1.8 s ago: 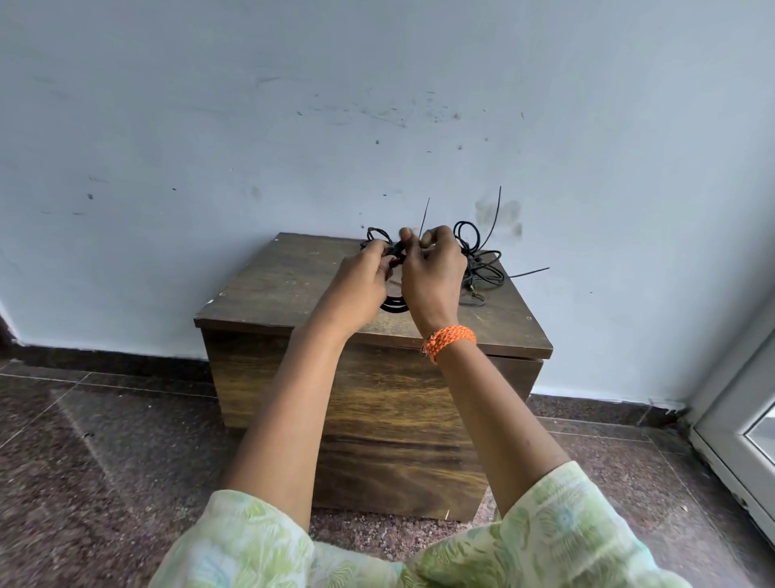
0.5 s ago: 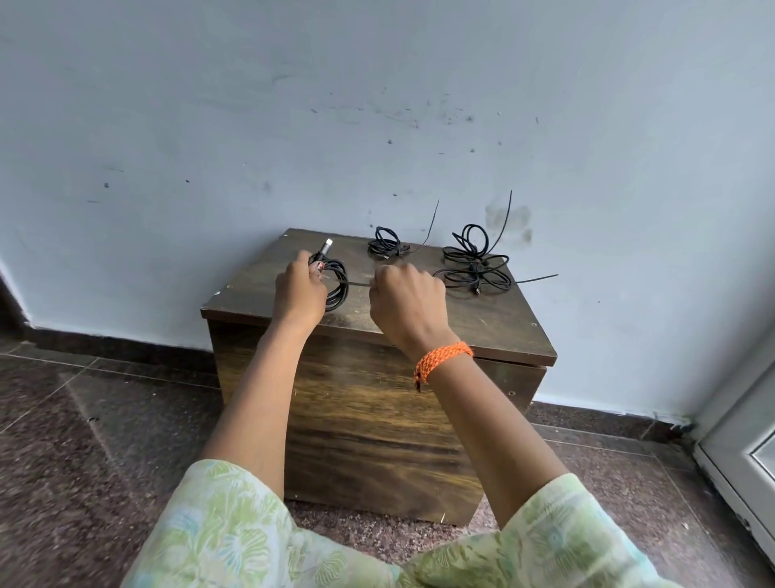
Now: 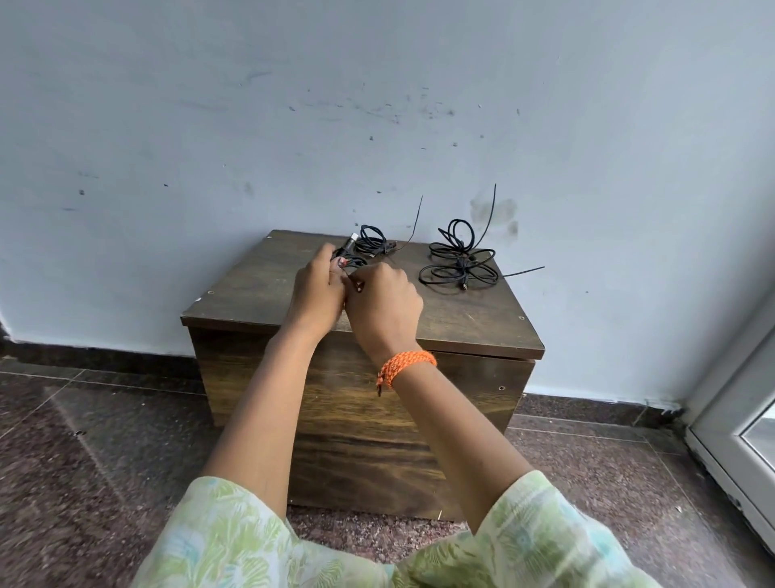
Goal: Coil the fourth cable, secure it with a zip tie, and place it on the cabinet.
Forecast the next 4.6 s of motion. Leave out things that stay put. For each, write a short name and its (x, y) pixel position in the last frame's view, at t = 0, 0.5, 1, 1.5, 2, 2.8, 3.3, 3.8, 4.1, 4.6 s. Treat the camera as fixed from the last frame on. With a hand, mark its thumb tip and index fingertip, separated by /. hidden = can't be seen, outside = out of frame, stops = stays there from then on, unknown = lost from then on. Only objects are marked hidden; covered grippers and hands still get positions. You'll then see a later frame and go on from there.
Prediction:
black coiled cable: (346, 264) (355, 287) (347, 279) (327, 264) (355, 271) (372, 271) (375, 272) (372, 277) stops
black zip tie: (351, 280) (332, 255) (315, 233) (299, 218) (373, 263) (373, 232) (375, 235) stops
left hand: (330, 259)/(336, 263) (328, 235)/(304, 218) (318, 241)/(329, 247) (295, 232)/(307, 251) (349, 242)/(351, 237) (360, 241)/(364, 237) (362, 239)/(367, 237) (357, 243)/(364, 242) stops
right hand: (353, 277)/(352, 290) (346, 268)/(333, 279) (344, 288)/(344, 292) (318, 246)/(312, 262) (374, 209)/(381, 217) (377, 218)/(372, 224) (380, 217)/(377, 223) (378, 217)/(374, 224) (375, 224)/(370, 233) (372, 228)/(367, 240)

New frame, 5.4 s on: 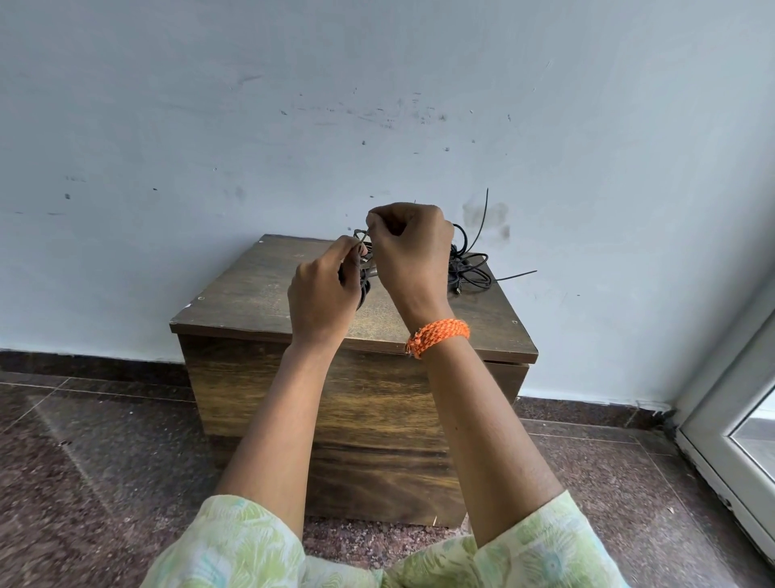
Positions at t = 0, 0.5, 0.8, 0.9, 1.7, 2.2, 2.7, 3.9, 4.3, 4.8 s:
black coiled cable: (364, 289) (366, 289) (365, 297) (370, 305) (359, 305) (367, 315) (377, 334) (362, 287) (365, 282) (367, 276)
black zip tie: (364, 240) (370, 250) (379, 258) (382, 258) (392, 195) (405, 227) (392, 245) (348, 178) (417, 204) (449, 259)
left hand: (350, 248)/(358, 247) (356, 244)/(366, 252) (367, 248)/(380, 248) (370, 247)/(390, 250) (369, 256)/(375, 274) (381, 277)/(387, 281) (387, 298)/(399, 293) (342, 223)/(350, 227) (381, 243)/(395, 247) (324, 278)/(337, 252)
right hand: (377, 224)/(376, 243) (371, 234)/(367, 238) (373, 244)/(384, 249) (379, 241)/(391, 249) (373, 242)/(377, 259) (374, 248)/(384, 270) (385, 267)/(379, 278) (369, 248)/(357, 249) (387, 247)/(390, 253) (387, 281)/(395, 288)

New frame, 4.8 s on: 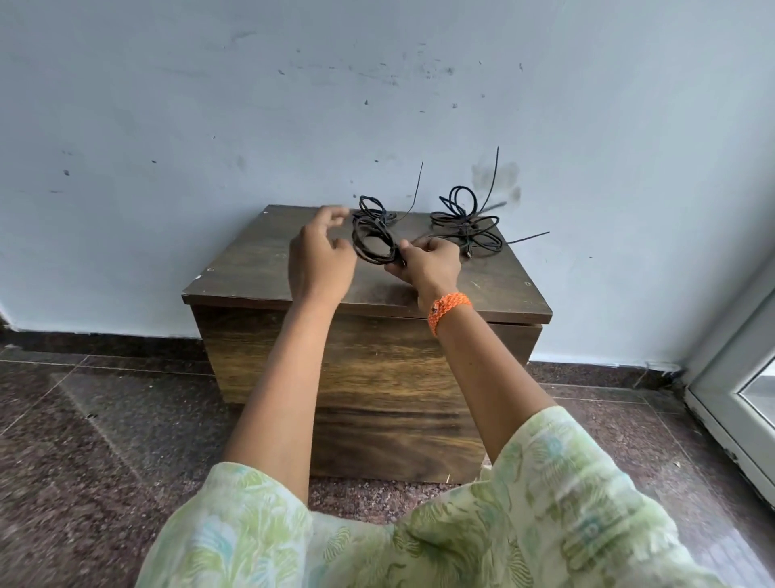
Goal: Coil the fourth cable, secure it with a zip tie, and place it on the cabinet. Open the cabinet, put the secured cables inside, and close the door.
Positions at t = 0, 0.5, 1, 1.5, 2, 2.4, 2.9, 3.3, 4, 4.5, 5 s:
black coiled cable: (377, 241) (367, 252) stops
black zip tie: (460, 221) (401, 209) (408, 210) stops
wooden cabinet door: (361, 395) (361, 395) (361, 395) (361, 395) (361, 395) (350, 410) (345, 422) (351, 433) (341, 465) (223, 523) (145, 540)
left hand: (333, 243)/(345, 217) (379, 274)/(382, 263) (425, 318)/(403, 289) (428, 313)/(408, 291) (436, 315)/(409, 295) (453, 336)/(404, 288) (446, 356)/(419, 293) (433, 380)/(418, 308) (344, 375)/(324, 318) (270, 368)/(241, 315) (184, 378)/(167, 324)
right hand: (397, 246)/(405, 253) (425, 256)/(423, 242) (526, 290)/(531, 309) (539, 316)/(531, 333) (545, 302)/(546, 320) (514, 349)/(526, 347) (468, 384)/(482, 382) (448, 412)/(454, 438) (417, 526)/(330, 447) (218, 575)/(224, 445) (106, 499)/(121, 463)

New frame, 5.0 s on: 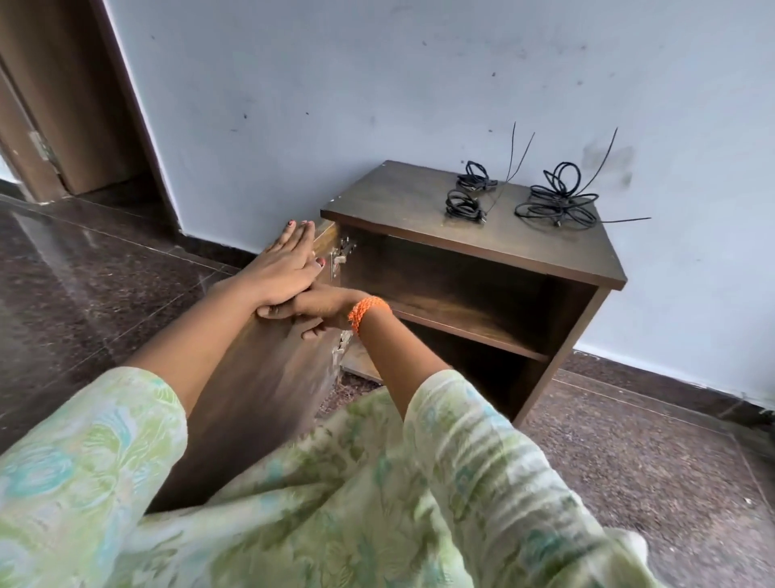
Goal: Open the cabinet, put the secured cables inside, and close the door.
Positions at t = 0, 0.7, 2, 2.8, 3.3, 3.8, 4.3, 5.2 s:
black coiled cable: (464, 206) (464, 206) (454, 198) (453, 198) (451, 197) (442, 204) (435, 274) (419, 290)
black zip tie: (511, 167) (511, 167) (486, 151) (484, 151) (484, 150) (474, 152) (484, 241) hidden
black coiled cable: (556, 213) (556, 213) (509, 215) (510, 207) (497, 216) (502, 216) (492, 291) (460, 300)
wooden cabinet door: (260, 382) (281, 309) stops
left hand: (319, 260)/(313, 222) (463, 211)/(471, 170) (488, 218)/(458, 187) (490, 217)/(457, 188) (488, 217)/(456, 189) (452, 219)/(445, 211) (446, 302)/(439, 290) (430, 310)/(428, 288)
right hand: (265, 320)/(271, 306) (495, 225)/(534, 201) (528, 200)/(546, 200) (534, 190)/(540, 174) (518, 199)/(504, 183) (467, 235)/(482, 220) (480, 314)/(470, 304) (457, 317)/(451, 285)

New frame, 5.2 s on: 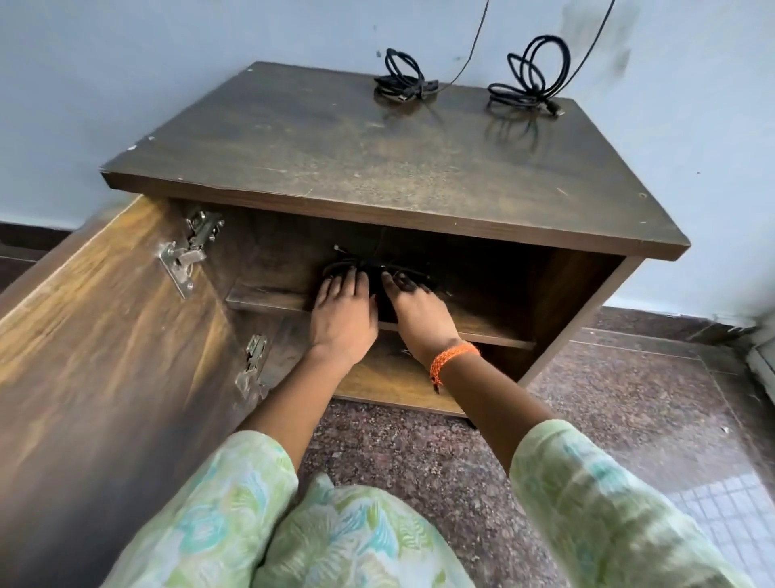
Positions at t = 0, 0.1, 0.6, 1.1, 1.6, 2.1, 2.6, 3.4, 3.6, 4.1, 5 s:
black zip tie: hidden hidden hidden (381, 248) hidden hidden hidden hidden hidden (395, 225) hidden
black coiled cable: (407, 279) (413, 277) (421, 289) (421, 288) (417, 296) stops
black coiled cable: (404, 80) (404, 80) (404, 80) (404, 80) (404, 80) (404, 80) (414, 85) (409, 256) (370, 356) (336, 343) (295, 449)
black coiled cable: (529, 80) (529, 80) (529, 80) (529, 80) (529, 80) (529, 80) (520, 85) (509, 226) (446, 363) (396, 352) (375, 458)
wooden cabinet door: (109, 388) (109, 388) (109, 388) (109, 388) (109, 388) (109, 388) (109, 388) (109, 388) (109, 388) (109, 388) outside
left hand: (367, 300)/(358, 267) (357, 306)/(353, 268) (352, 307)/(355, 276) (348, 289)/(336, 279) (395, 272)/(384, 282) (394, 135)/(368, 77) (401, 100)/(398, 77) (396, 317)/(386, 288) (360, 385)/(350, 381) (347, 366)/(342, 351) (60, 349)/(114, 339)
right hand: (405, 306)/(391, 260) (411, 308)/(394, 261) (414, 325)/(401, 287) (424, 314)/(413, 280) (441, 270)/(448, 283) (483, 122)/(574, 67) (511, 95)/(510, 90) (475, 303)/(457, 248) (441, 395)/(413, 347) (379, 377)/(387, 358) (69, 392)/(157, 380)

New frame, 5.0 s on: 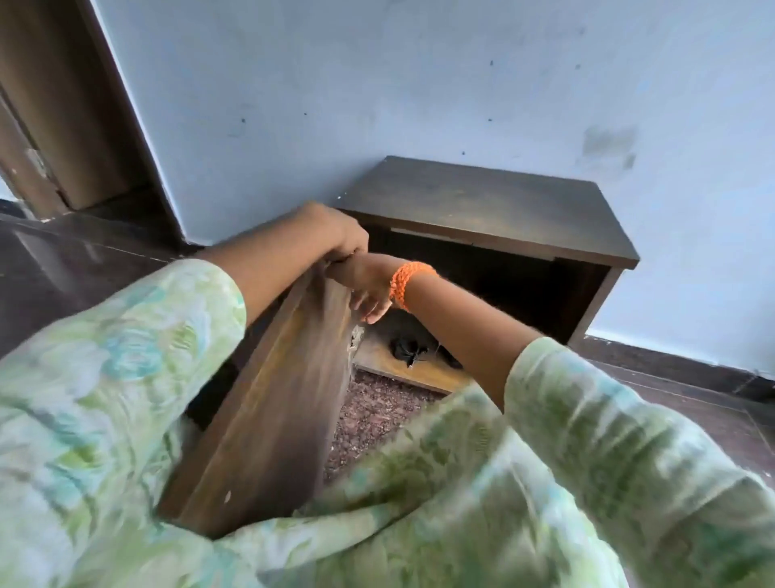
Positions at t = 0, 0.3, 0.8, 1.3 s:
wooden cabinet door: (279, 400) (359, 388) (449, 335) (458, 312)
left hand: (322, 272)/(336, 275) (343, 283)/(351, 289) (438, 276)/(464, 220) (485, 214)/(480, 206)
right hand: (325, 289)/(345, 302) (345, 320)/(357, 308) (513, 277)/(514, 240) (519, 216)/(537, 230)

